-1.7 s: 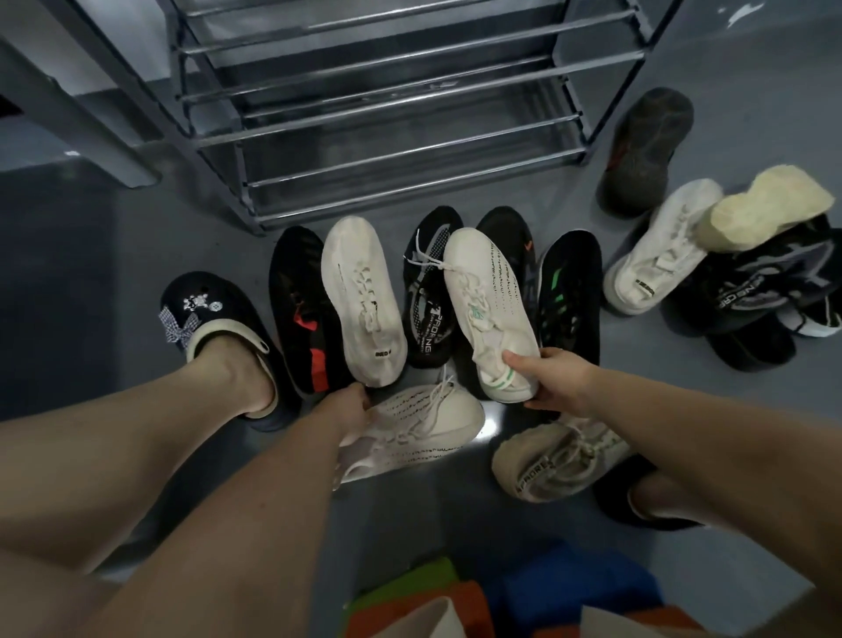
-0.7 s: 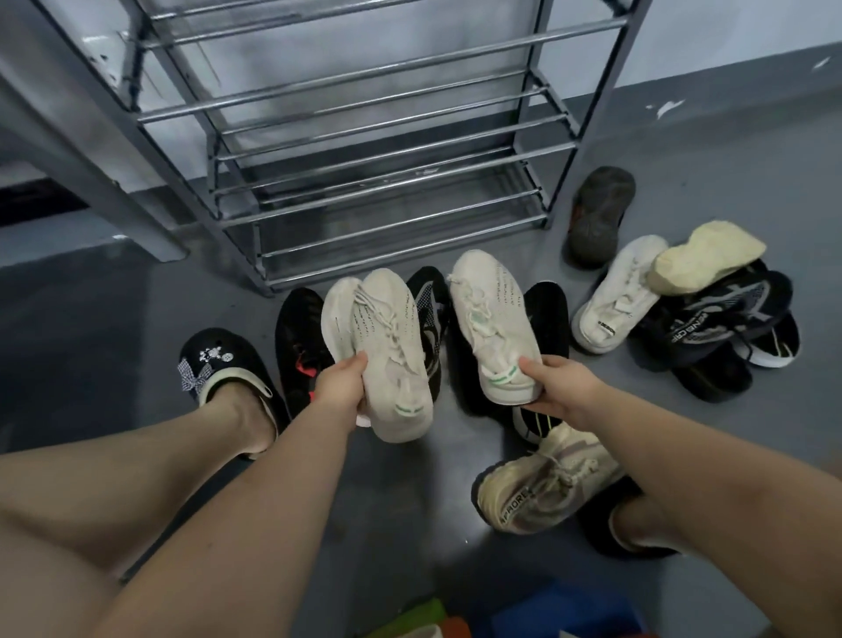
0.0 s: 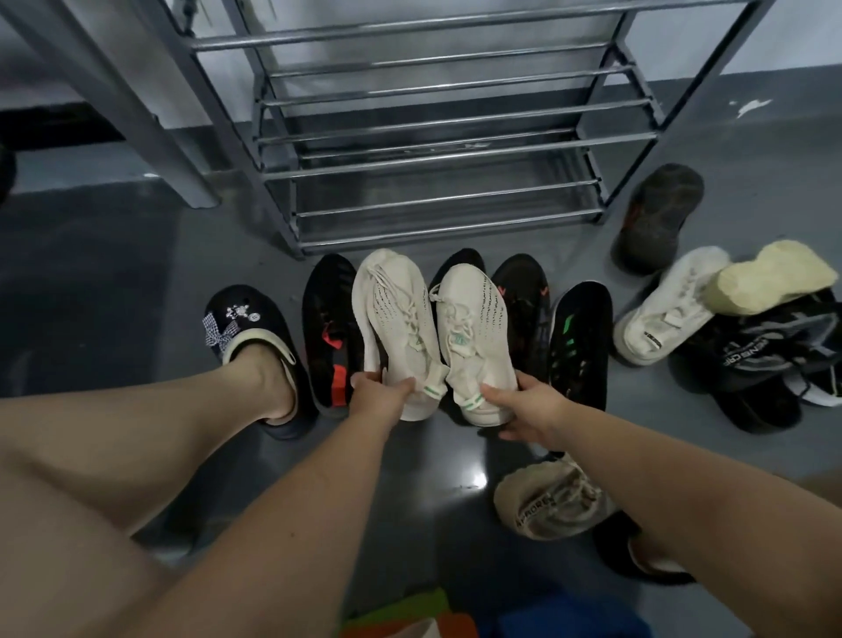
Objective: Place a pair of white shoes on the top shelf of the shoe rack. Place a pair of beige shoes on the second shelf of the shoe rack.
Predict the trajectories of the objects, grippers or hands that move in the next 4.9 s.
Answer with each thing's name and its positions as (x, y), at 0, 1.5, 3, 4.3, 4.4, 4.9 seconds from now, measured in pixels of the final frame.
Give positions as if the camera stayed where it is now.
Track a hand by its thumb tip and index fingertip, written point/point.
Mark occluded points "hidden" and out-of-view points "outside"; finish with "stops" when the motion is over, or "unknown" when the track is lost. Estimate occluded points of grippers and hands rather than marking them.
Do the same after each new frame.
white sneaker with green heel stripe: (474, 342) (674, 194) outside outside stops
white sneaker with green heel stripe: (403, 334) (574, 174) outside outside stops
left hand: (415, 377)/(374, 375) (550, 208)/(531, 224) outside outside outside outside
right hand: (476, 391)/(492, 377) (682, 245)/(666, 229) outside outside outside outside

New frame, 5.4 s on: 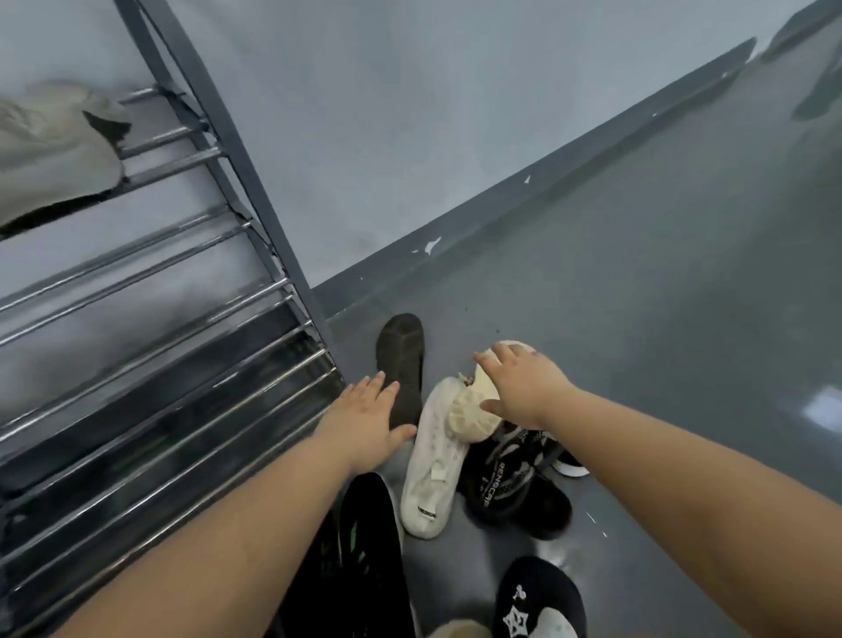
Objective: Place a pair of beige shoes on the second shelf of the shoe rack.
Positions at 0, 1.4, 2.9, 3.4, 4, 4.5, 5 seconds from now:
beige sneaker with lettered tongue: (482, 399) (446, 398) outside outside outside outside outside
beige sneaker with lettered tongue: (459, 630) (459, 630) (459, 630) (459, 630) outside outside outside
left hand: (416, 419)/(397, 370) (450, 443)/(434, 409) outside outside outside outside outside
right hand: (476, 397)/(474, 343) (437, 417)/(474, 398) outside outside outside outside outside

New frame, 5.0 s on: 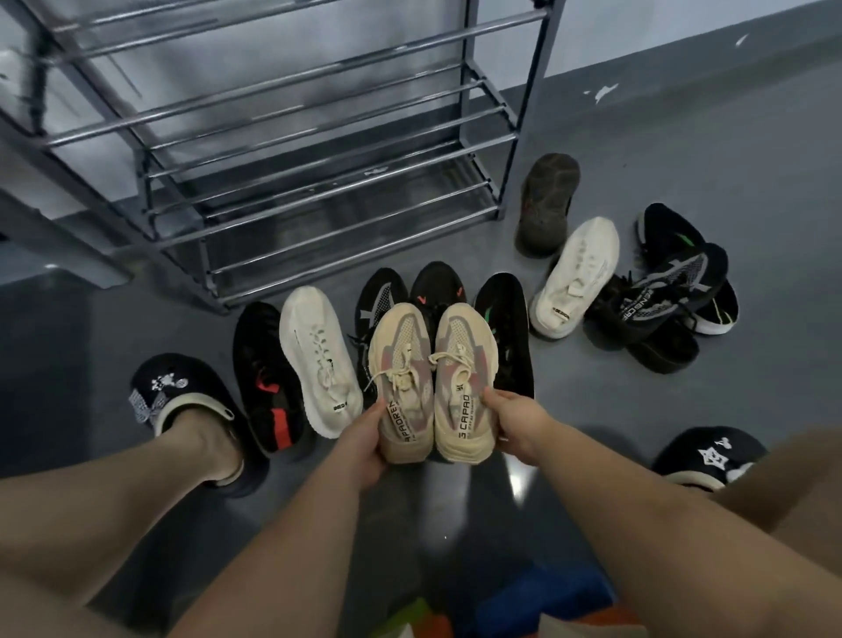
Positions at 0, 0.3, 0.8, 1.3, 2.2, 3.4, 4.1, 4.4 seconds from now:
beige sneaker with lettered tongue: (464, 383) (464, 378) (474, 340) (510, 244) outside outside outside outside
beige sneaker with lettered tongue: (401, 383) (404, 379) (403, 339) (413, 259) (195, 10) (60, 34) (53, 20) (53, 17)
left hand: (390, 396)/(412, 401) (409, 420)/(408, 398) (404, 379)/(399, 351) (420, 304)/(411, 268) (199, 40)/(216, 25) (114, 38)/(76, 83) (118, 75)/(51, 60) (125, 78)/(70, 69)
right hand: (480, 389)/(474, 394) (460, 417)/(462, 388) (473, 371)/(473, 343) (505, 286)/(500, 246) outside/(340, 10) (167, 70)/(211, 53) (179, 66)/(223, 23) (179, 65)/(214, 19)

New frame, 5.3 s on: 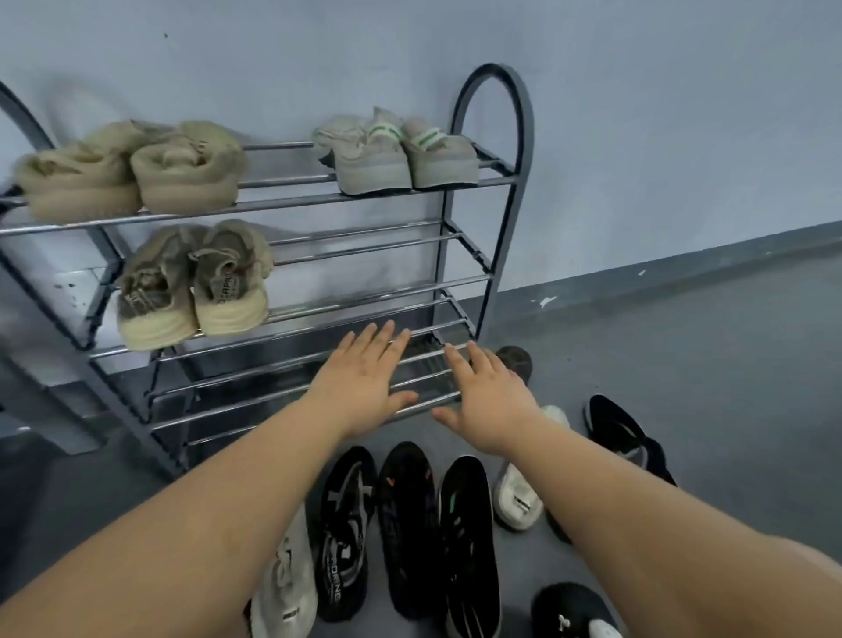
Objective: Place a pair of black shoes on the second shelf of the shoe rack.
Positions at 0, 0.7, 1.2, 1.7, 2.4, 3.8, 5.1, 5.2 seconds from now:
black sneaker with gray mesh pattern: (638, 460) (638, 460) (638, 460) (628, 471) (590, 461) (395, 514) (400, 519) (398, 522)
left hand: (420, 386)/(408, 321) (564, 437)/(560, 381) (579, 481)/(570, 444) (587, 509)/(576, 474) (566, 499)/(551, 473) (363, 532)/(347, 518) (349, 555)/(334, 532) (342, 552)/(325, 524)
right hand: (429, 403)/(446, 336) (620, 422)/(624, 374) (618, 500)/(623, 461) (622, 493)/(649, 486) (584, 458)/(591, 469) (396, 526)/(419, 505) (407, 542)/(419, 525) (403, 544)/(413, 526)

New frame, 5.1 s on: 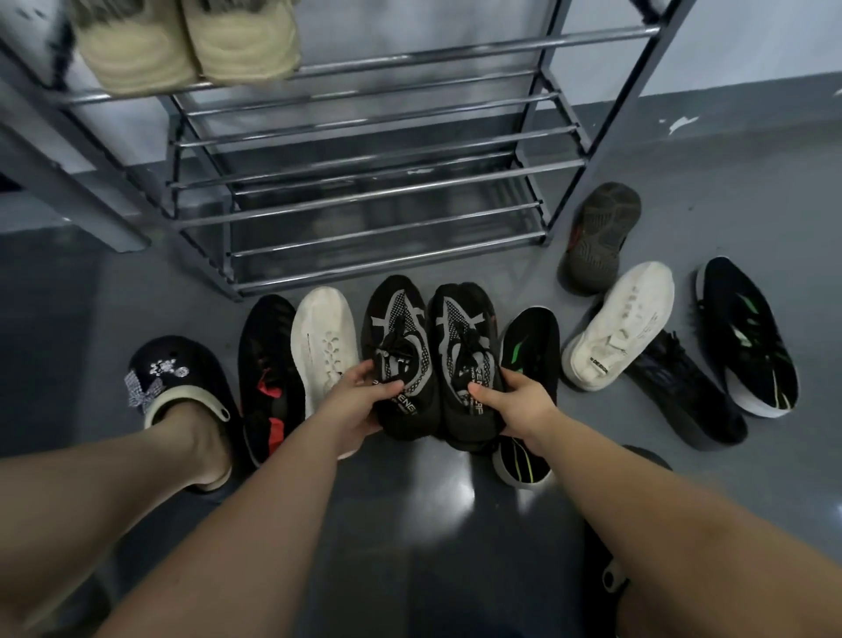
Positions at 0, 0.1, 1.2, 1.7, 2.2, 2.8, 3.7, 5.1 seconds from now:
black sneaker with gray mesh pattern: (466, 363) (464, 365) (652, 125) outside outside outside outside outside
black sneaker with gray mesh pattern: (400, 357) (395, 352) (493, 115) outside outside outside stops
left hand: (402, 388)/(386, 363) (396, 385)/(377, 355) (503, 148)/(487, 108) outside outside outside (484, 23)/outside (468, 110)/(425, 1)
right hand: (467, 386)/(479, 370) (464, 387)/(473, 371) (696, 156)/(683, 137) outside outside/(598, 1) outside (560, 17)/outside (515, 128)/(571, 19)

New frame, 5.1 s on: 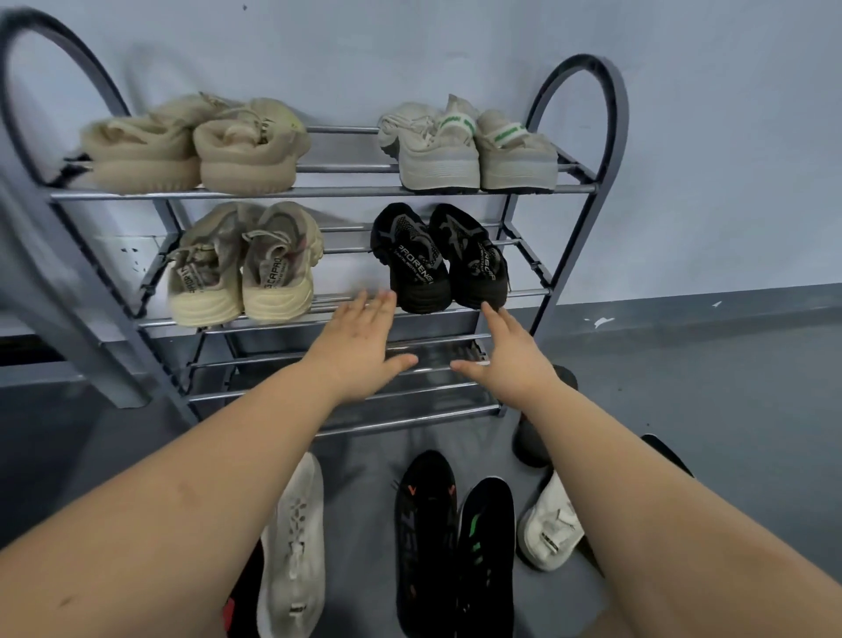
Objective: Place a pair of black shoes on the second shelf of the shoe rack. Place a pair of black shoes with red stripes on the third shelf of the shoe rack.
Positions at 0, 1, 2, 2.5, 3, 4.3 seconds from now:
black sneaker with red accents and dark sole: (537, 431) (537, 431) (537, 431) (537, 431) (538, 409) (491, 398)
left hand: (416, 351)/(392, 287) (486, 542)/(497, 455) (534, 455)/(528, 418) (525, 453)/(513, 427) (519, 419)/(520, 410) (473, 448)/(479, 386)
right hand: (449, 359)/(484, 296) (610, 565)/(600, 476) (578, 458)/(583, 428) (547, 449)/(566, 432) (536, 426)/(548, 422) (490, 383)/(459, 402)

